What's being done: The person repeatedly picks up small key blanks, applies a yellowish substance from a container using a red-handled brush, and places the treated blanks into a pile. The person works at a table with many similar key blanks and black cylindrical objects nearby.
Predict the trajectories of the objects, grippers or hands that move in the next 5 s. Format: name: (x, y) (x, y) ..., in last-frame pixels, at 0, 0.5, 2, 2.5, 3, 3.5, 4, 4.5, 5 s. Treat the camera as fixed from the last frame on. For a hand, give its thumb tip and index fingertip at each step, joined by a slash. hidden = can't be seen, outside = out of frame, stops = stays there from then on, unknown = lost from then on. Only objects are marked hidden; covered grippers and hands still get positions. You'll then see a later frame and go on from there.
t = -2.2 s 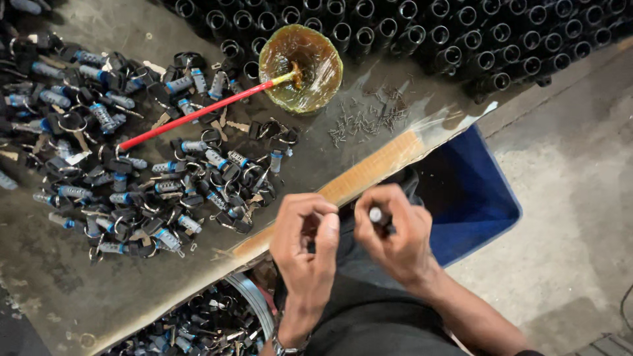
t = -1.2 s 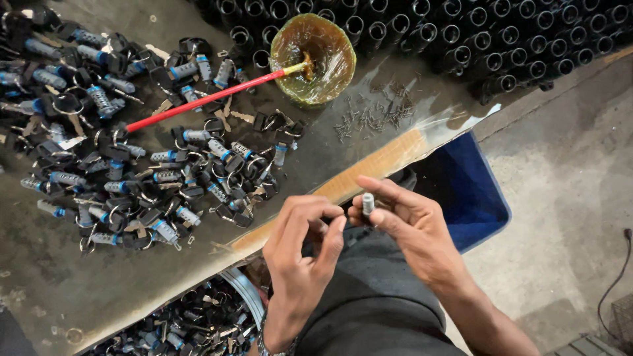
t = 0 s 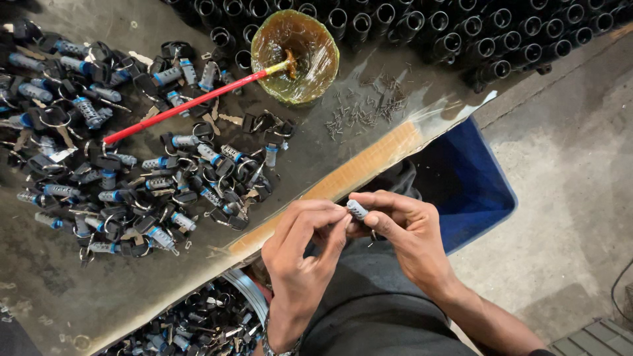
red-handled brush: (199, 101) (199, 101) (258, 214) (257, 209) (256, 210) (210, 140) (198, 94) stops
lock cylinder with black keys: (360, 213) (357, 215) (349, 207) (349, 204) (344, 204) (334, 204) (219, 296) hidden hidden
left hand: (345, 218)/(339, 213) (346, 217)/(339, 213) (203, 233)/(201, 222) (207, 228)/(205, 218) (205, 231)/(203, 221) (148, 160)/(153, 156) (56, 295)/(35, 290) (274, 185)/(245, 187) (254, 231)/(247, 226)
right hand: (367, 218)/(357, 199) (364, 219)/(354, 201) (361, 202)/(347, 202) (365, 200)/(349, 197) (358, 202)/(346, 202) (350, 211)/(334, 196) (251, 313)/(228, 287) (295, 290)/(276, 266) (318, 226)/(275, 243)

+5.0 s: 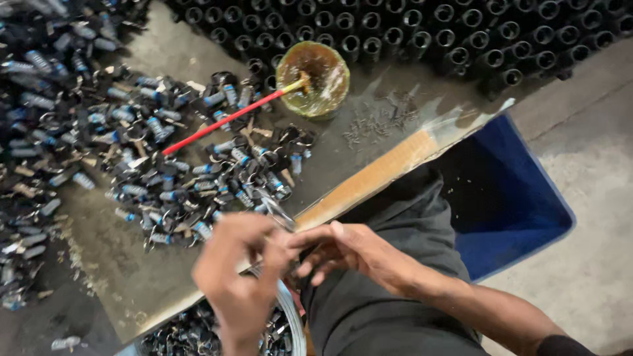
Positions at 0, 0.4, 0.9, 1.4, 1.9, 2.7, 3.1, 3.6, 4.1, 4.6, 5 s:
lock cylinder with black keys: (275, 218) (332, 239) (322, 243) hidden hidden hidden hidden hidden hidden hidden hidden
lock cylinder with black keys: hidden hidden hidden hidden hidden hidden (239, 249) (375, 238) (380, 225) (373, 223) (372, 228)
left hand: (279, 228)/(272, 223) (327, 249)/(319, 229) (328, 253)/(328, 232) outside (236, 240)/(226, 224) (260, 220)/(253, 206) (252, 253)/(240, 238) (357, 188)/(356, 165) (348, 216)/(347, 197) (335, 233)/(336, 242) (357, 231)/(353, 224)
right hand: (337, 228)/(299, 243) (348, 238)/(328, 234) (368, 230)/(334, 234) (370, 229)/(338, 236) (329, 253)/(312, 262) (316, 247)/(302, 249) (328, 264)/(320, 238) (374, 245)/(359, 250) (388, 227)/(368, 221) (381, 227)/(366, 217) (383, 228)/(374, 223)

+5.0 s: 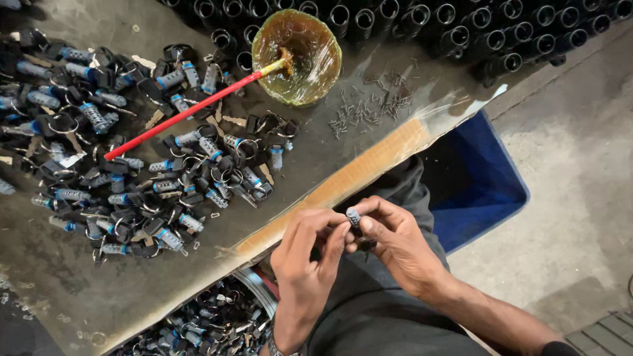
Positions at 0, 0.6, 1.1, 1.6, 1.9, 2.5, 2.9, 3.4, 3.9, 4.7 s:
red-handled brush: (196, 108) (196, 108) (196, 108) (196, 108) (201, 102) (226, 228) (249, 231) (244, 230) (246, 223) (238, 101)
lock cylinder with black keys: (356, 221) (353, 219) (355, 220) (363, 240) (351, 239) (346, 207) (351, 207) (349, 203) (351, 200) (221, 352)
left hand: (344, 227)/(339, 220) (344, 226)/(336, 222) (346, 227)/(338, 222) (329, 225)/(323, 212) (170, 118)/(160, 95) (171, 254)/(179, 246) (202, 254)/(204, 242) (208, 247)/(205, 234) (198, 241)/(198, 234) (135, 257)/(112, 253)
right hand: (368, 220)/(357, 214) (364, 223)/(360, 216) (365, 224)/(359, 217) (370, 240)/(361, 231) (359, 241)/(348, 232) (361, 208)/(348, 203) (364, 203)/(352, 201) (363, 203)/(349, 198) (363, 199)/(350, 195) outside/(225, 343)

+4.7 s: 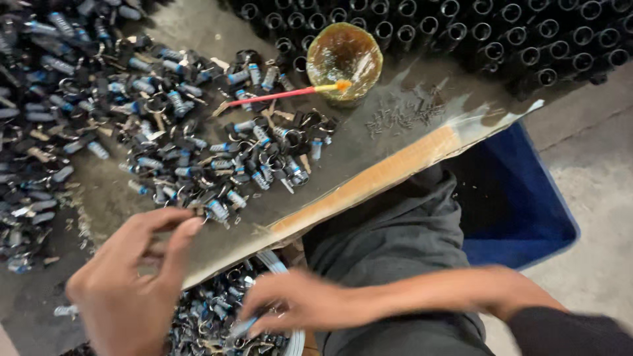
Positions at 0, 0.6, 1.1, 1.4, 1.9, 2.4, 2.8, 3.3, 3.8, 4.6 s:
lock cylinder with black keys: hidden (305, 151) (375, 207) (395, 214) (392, 217) (385, 214) (403, 210) (386, 221) stops
left hand: (194, 215)/(178, 208) (308, 153)/(295, 151) (371, 196)/(365, 175) (356, 158)/(372, 132) (357, 172)/(362, 153) (361, 205)/(353, 173) (359, 210)/(359, 198) (375, 224)/(370, 214) (375, 222)/(370, 215) (279, 107)/(275, 88)
right hand: (261, 333)/(250, 317) (351, 247)/(345, 228) (370, 210)/(359, 199) (402, 218)/(390, 211) (390, 222)/(387, 214) (396, 211)/(374, 206) (405, 215)/(394, 216) (389, 229)/(383, 219) (386, 232)/(386, 218) (391, 225)/(386, 216)

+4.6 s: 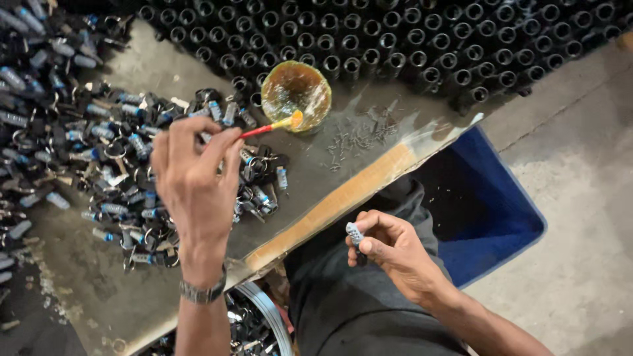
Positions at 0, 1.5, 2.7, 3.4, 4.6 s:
red-handled brush: (252, 133) (274, 194) (294, 221) (294, 222) (220, 117)
lock cylinder with black keys: (356, 237) (355, 195) (354, 205) (351, 205) (303, 274)
left hand: (240, 141)/(234, 124) (258, 198)/(252, 190) (276, 231)/(271, 226) (279, 233)/(276, 228) (202, 137)/(192, 119)
right hand: (362, 243)/(358, 234) (362, 201)/(354, 196) (363, 204)/(354, 200) (360, 206)/(353, 201) (314, 281)/(302, 272)

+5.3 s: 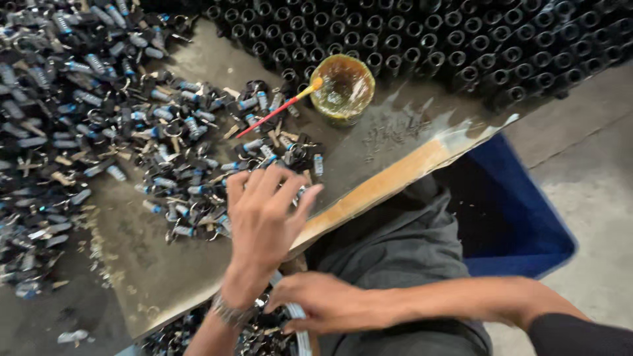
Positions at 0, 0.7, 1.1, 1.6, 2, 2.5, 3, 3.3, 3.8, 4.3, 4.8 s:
red-handled brush: (279, 110) (279, 110) (279, 110) (279, 110) (279, 110) (279, 110) (279, 110) (279, 110) (282, 110) (254, 103) (271, 71)
lock cylinder with black keys: hidden (357, 228) (381, 237) (376, 228) (371, 236) (372, 235) (371, 236) (375, 241) (378, 237) (379, 229) (384, 234)
left hand: (314, 190)/(304, 181) (355, 228)/(351, 203) (343, 192)/(357, 164) (352, 232)/(355, 219) (358, 236)/(355, 225) (363, 239)/(360, 229) (361, 239)/(358, 229) (367, 245)/(360, 236) (279, 135)/(268, 113) (246, 111)/(245, 97) (270, 74)/(281, 67)
right hand: (289, 334)/(270, 311) (356, 242)/(349, 233) (388, 246)/(370, 242) (383, 232)/(371, 228) (377, 247)/(379, 239) (374, 247)/(379, 239) (376, 247)/(379, 241) (377, 255)/(385, 242) (383, 248)/(384, 237) (383, 235)/(378, 228) (393, 230)/(384, 232)

